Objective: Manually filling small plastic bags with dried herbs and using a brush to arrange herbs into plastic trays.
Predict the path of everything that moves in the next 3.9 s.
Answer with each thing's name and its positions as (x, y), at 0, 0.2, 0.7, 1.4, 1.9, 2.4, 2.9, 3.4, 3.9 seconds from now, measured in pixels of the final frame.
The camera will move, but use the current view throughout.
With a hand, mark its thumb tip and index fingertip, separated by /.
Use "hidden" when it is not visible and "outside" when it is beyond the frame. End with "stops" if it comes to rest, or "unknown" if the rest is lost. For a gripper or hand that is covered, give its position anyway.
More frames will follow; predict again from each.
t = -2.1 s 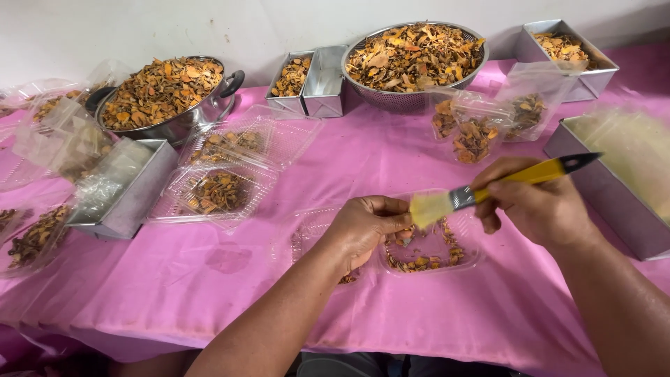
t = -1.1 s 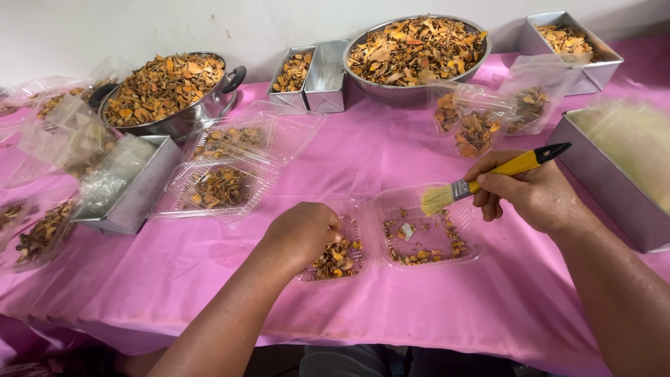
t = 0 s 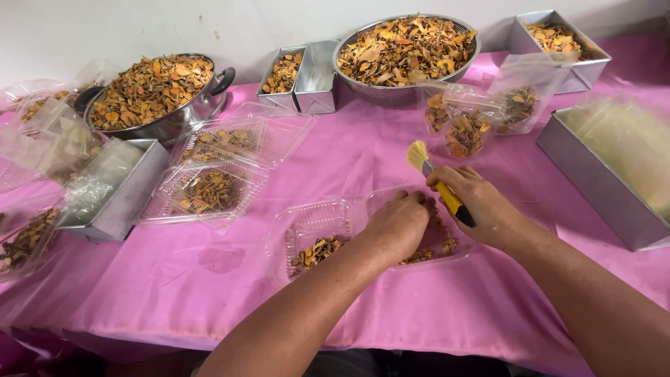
yellow-handled paintbrush: (442, 186) (442, 186) (441, 185) (441, 186) (439, 185) (440, 187) (454, 176) (476, 187) (479, 179)
left hand: (419, 222)/(430, 217) (423, 231)/(434, 230) (424, 254)/(446, 256) (399, 257)/(421, 260) (392, 261)/(410, 265) (390, 254)/(399, 264) (393, 235)/(402, 236) (389, 205)/(389, 195) (385, 201)/(386, 191)
right hand: (440, 200)/(427, 186) (443, 198)/(430, 184) (446, 200)/(433, 184) (447, 204)/(433, 185) (447, 206)/(432, 185) (445, 204)/(431, 186) (443, 184)/(438, 169) (466, 189)/(450, 184) (466, 185)/(451, 178)

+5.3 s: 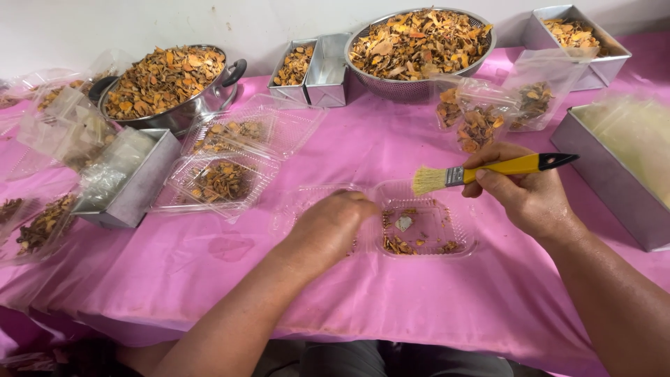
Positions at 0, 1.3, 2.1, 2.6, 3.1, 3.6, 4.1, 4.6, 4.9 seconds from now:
yellow-handled paintbrush: (494, 170) (464, 183) (488, 166) (485, 177) (484, 172) (483, 173) (468, 183) (474, 183) (440, 195)
left hand: (349, 234)/(374, 222) (408, 241)/(408, 234) (409, 221)/(412, 213) (394, 185)/(393, 173) (329, 202)/(334, 191) (403, 224)/(411, 229) (408, 259)/(417, 247) (403, 244)/(427, 246) (377, 213)/(426, 200)
right hand: (478, 172)/(467, 167) (457, 189)/(450, 188) (472, 172)/(462, 166) (473, 179)/(457, 166) (469, 177)/(455, 168) (469, 175)/(455, 167) (458, 182)/(447, 175) (460, 179)/(449, 171) (450, 185)/(423, 176)

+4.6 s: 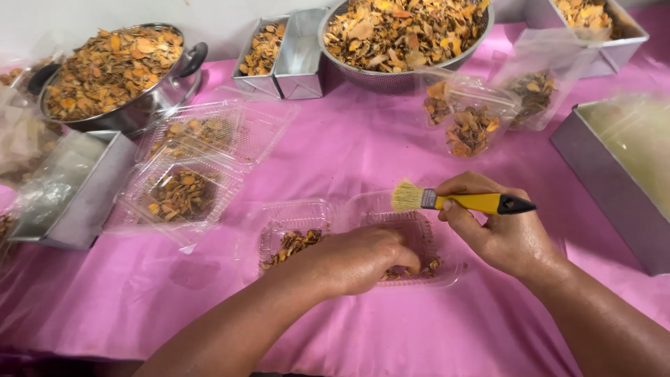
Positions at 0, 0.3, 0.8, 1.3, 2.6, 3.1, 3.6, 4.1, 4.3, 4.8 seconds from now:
yellow-handled paintbrush: (463, 201) (424, 214) (444, 274) (444, 274) (469, 249) (473, 250) (473, 249) (476, 245) (473, 242) (541, 210)
left hand: (382, 274)/(409, 276) (351, 244)/(406, 228) (318, 277)/(312, 270) (339, 301)/(360, 284) (424, 259)/(432, 266) (412, 266)/(423, 276) (432, 256)/(426, 250) (424, 253)/(421, 263) (446, 254)/(436, 257) (414, 205)/(416, 194)
right hand: (446, 205)/(432, 195) (434, 215)/(402, 204) (466, 236)/(432, 231) (493, 277)/(451, 262) (512, 285)/(467, 257) (517, 273)/(466, 251) (510, 274)/(463, 252) (511, 273)/(465, 248) (499, 271)/(464, 247) (565, 229)/(542, 207)

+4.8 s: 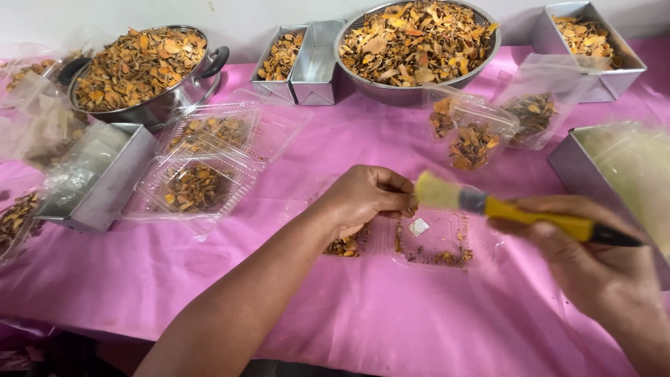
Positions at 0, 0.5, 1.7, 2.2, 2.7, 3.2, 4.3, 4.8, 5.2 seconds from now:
yellow-handled paintbrush: (523, 215) (502, 223) (487, 238) (488, 238) (486, 238) (484, 238) (493, 233) (522, 222) (505, 231)
open clear plastic clamshell tray: (387, 222) (387, 222) (365, 225) (368, 244) stops
left hand: (412, 205)/(415, 196) (314, 208)/(333, 206) (393, 245)/(384, 253) (406, 287)/(405, 261) (382, 264)/(396, 269) (388, 266)/(395, 268) (396, 243)/(397, 250) (384, 220)/(382, 219) (305, 232)/(325, 234)
right hand: (541, 231)/(524, 211) (508, 233)/(500, 218) (493, 253)/(479, 230) (496, 253)/(479, 232) (493, 255)/(477, 237) (491, 254)/(475, 235) (499, 249)/(484, 230) (530, 235)/(519, 215) (510, 241)/(497, 224)

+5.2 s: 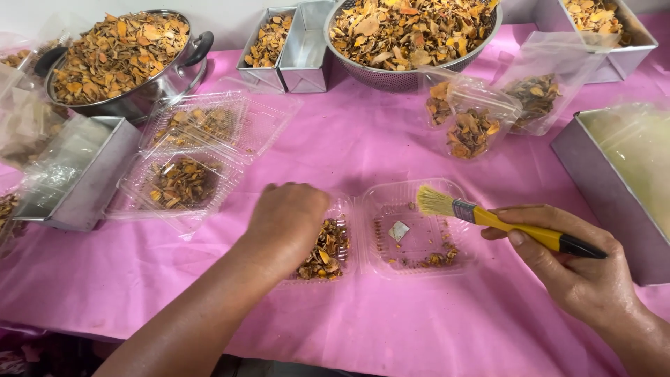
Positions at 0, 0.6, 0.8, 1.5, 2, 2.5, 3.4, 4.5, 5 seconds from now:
yellow-handled paintbrush: (508, 223) (497, 223) (496, 225) (512, 249) (503, 229) (504, 227) (514, 233) (500, 226) (502, 230)
left hand: (297, 226)/(318, 229) (433, 263)/(429, 266) (423, 267)/(425, 274) (402, 212)/(408, 202) (277, 249)/(296, 253) (378, 239)/(387, 245) (293, 230)/(287, 231) (410, 259)/(411, 272) (394, 266)/(390, 274)
right hand: (514, 235)/(500, 217) (501, 237)/(488, 217) (499, 238)/(486, 217) (526, 264)/(510, 236) (509, 242)/(492, 222) (510, 242)/(495, 223) (519, 247)/(503, 225) (503, 242)/(491, 220) (503, 242)/(490, 231)

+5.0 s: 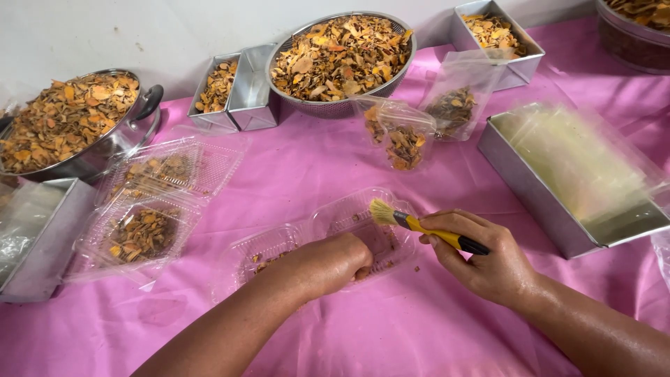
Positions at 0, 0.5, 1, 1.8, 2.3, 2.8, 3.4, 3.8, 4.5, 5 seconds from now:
yellow-handled paintbrush: (429, 228) (425, 231) (415, 250) (398, 254) (436, 269) (398, 267) (415, 263) stops
empty clear zip bag: hidden hidden hidden hidden hidden hidden hidden (665, 49) (277, 204) (331, 164)
left hand: (351, 279)/(347, 286) (343, 263)/(350, 268) (324, 263)/(338, 258) (276, 254)/(277, 232) (272, 274)/(286, 239) (270, 229)/(291, 205) (272, 251)/(298, 220) (299, 234)/(292, 193) (227, 180)/(290, 142) (288, 221)/(234, 162)
right hand: (431, 239)/(419, 231) (427, 243)/(416, 230) (423, 264)/(405, 247) (402, 263)/(391, 242) (444, 274)/(428, 261) (432, 290)/(397, 274) (564, 189)/(603, 154) outside (320, 264)/(323, 224) (397, 198)/(395, 189)

